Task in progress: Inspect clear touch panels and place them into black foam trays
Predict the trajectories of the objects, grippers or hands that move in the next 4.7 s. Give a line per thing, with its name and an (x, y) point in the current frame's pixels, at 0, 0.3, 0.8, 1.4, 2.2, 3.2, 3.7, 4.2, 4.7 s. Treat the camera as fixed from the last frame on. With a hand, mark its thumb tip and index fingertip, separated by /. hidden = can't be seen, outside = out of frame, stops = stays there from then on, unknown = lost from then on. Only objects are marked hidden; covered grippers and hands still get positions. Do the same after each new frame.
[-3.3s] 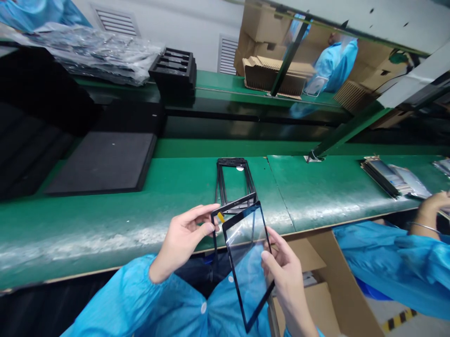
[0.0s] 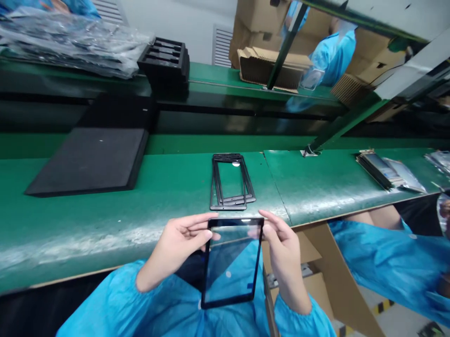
clear touch panel with black border: (233, 262) (232, 262) (230, 261) (228, 245) (227, 258) (234, 267) (240, 260) (241, 242) (230, 255)
left hand: (217, 231)/(219, 215) (216, 234)/(219, 218) (224, 244)/(235, 219) (205, 222)/(198, 209) (225, 236)/(238, 230) (231, 238)/(237, 233) (231, 241)/(238, 232) (212, 221)/(215, 213) (224, 232)/(234, 229)
right hand: (263, 223)/(259, 213) (260, 225)/(256, 221) (249, 230)/(242, 218) (277, 224)/(264, 234) (255, 238)/(251, 230) (270, 228)/(256, 239) (270, 224)/(258, 222) (277, 230)/(274, 223) (259, 236)/(256, 232)

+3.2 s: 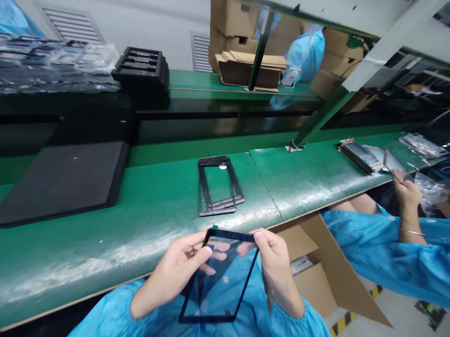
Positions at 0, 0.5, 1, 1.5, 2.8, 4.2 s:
clear touch panel with black border: (220, 274) (227, 265) (228, 249) (218, 263) (57, 181) (57, 181)
clear touch panel with black border: hidden hidden hidden hidden (285, 194) (236, 239)
black plastic bezel frame: hidden hidden hidden hidden (219, 186) (213, 230)
left hand: (216, 244)/(225, 238) (218, 248)/(227, 237) (197, 229)/(202, 220) (210, 239)/(221, 234) (28, 175)/(17, 164) (192, 212)/(194, 194)
right hand: (255, 228)/(243, 241) (256, 224)/(245, 223) (265, 229)/(262, 221) (246, 237)/(244, 233) (246, 207)/(240, 206) (249, 235)/(257, 215)

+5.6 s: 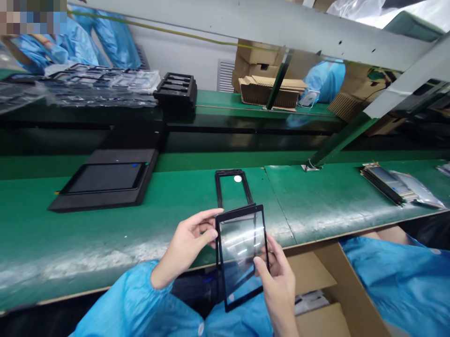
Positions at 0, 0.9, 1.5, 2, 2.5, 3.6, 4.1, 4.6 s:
clear touch panel with black border: (243, 256) (241, 256) (231, 281) (226, 267) (225, 260) (219, 279) (224, 280) (223, 281)
black plastic bezel frame: (240, 255) (239, 255) (230, 281) hidden hidden hidden hidden hidden
left hand: (221, 229)/(222, 211) (221, 227)/(220, 210) (214, 246)/(216, 230) (222, 248)/(229, 228) (206, 234)/(201, 223) (227, 248)/(239, 239) (219, 242)/(225, 238) (215, 243)/(222, 238)
right hand: (257, 255)/(265, 235) (255, 256)/(263, 236) (262, 237)/(258, 235) (251, 237)/(246, 224) (270, 235)/(262, 251) (249, 249)/(241, 236) (259, 237)/(247, 243) (257, 236)/(248, 243)

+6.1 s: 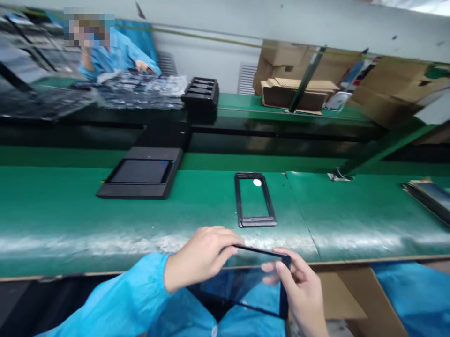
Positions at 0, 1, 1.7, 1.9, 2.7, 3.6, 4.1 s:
clear touch panel with black border: (243, 281) (148, 147) (151, 147) (153, 147) (155, 148) (152, 148) (150, 148)
left hand: (240, 252)/(250, 247) (139, 137)/(138, 135) (154, 160)/(151, 160) (154, 149)/(152, 147) (168, 143)/(167, 137) (249, 177)/(248, 173) (246, 175)/(246, 174)
right hand: (271, 256)/(268, 249) (286, 218)/(284, 215) (282, 218)/(278, 217) (281, 218)/(277, 217) (277, 218)/(271, 218) (285, 219)/(275, 213) (253, 232)/(247, 224)

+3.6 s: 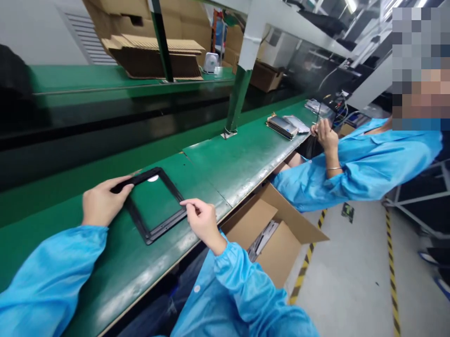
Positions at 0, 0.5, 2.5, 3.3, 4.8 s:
clear touch panel with black border: hidden hidden hidden (169, 277) (138, 323)
black plastic bezel frame: (155, 204) (159, 210) (123, 273) (131, 294) (145, 317)
left hand: (135, 184)/(135, 178) (131, 183)/(135, 181) (65, 276)/(76, 247) (79, 294)/(89, 263) (94, 305)/(106, 272)
right hand: (191, 205)/(181, 205) (164, 240)/(151, 239) unknown

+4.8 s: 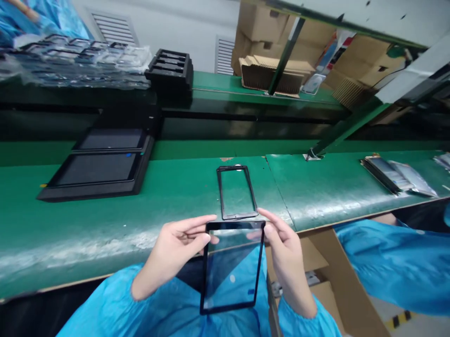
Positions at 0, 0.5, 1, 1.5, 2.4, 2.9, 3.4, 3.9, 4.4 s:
clear touch panel with black border: (233, 266) (233, 262) (227, 249) (224, 249) (216, 270) (223, 267) (222, 248) (216, 253) (211, 243)
left hand: (215, 234)/(217, 217) (218, 239)/(223, 218) (207, 227)/(205, 213) (200, 227)/(196, 213) (215, 234)/(220, 231) (212, 239)/(217, 224) (201, 232)/(202, 219) (202, 229)/(210, 220) (201, 220)/(208, 214)
right hand: (265, 224)/(259, 211) (255, 226)/(252, 223) (272, 228)/(261, 243) (267, 231)/(258, 229) (252, 226)/(238, 230) (247, 227)/(239, 247) (271, 224)/(258, 221) (251, 234)/(251, 228) (243, 220)/(242, 212)

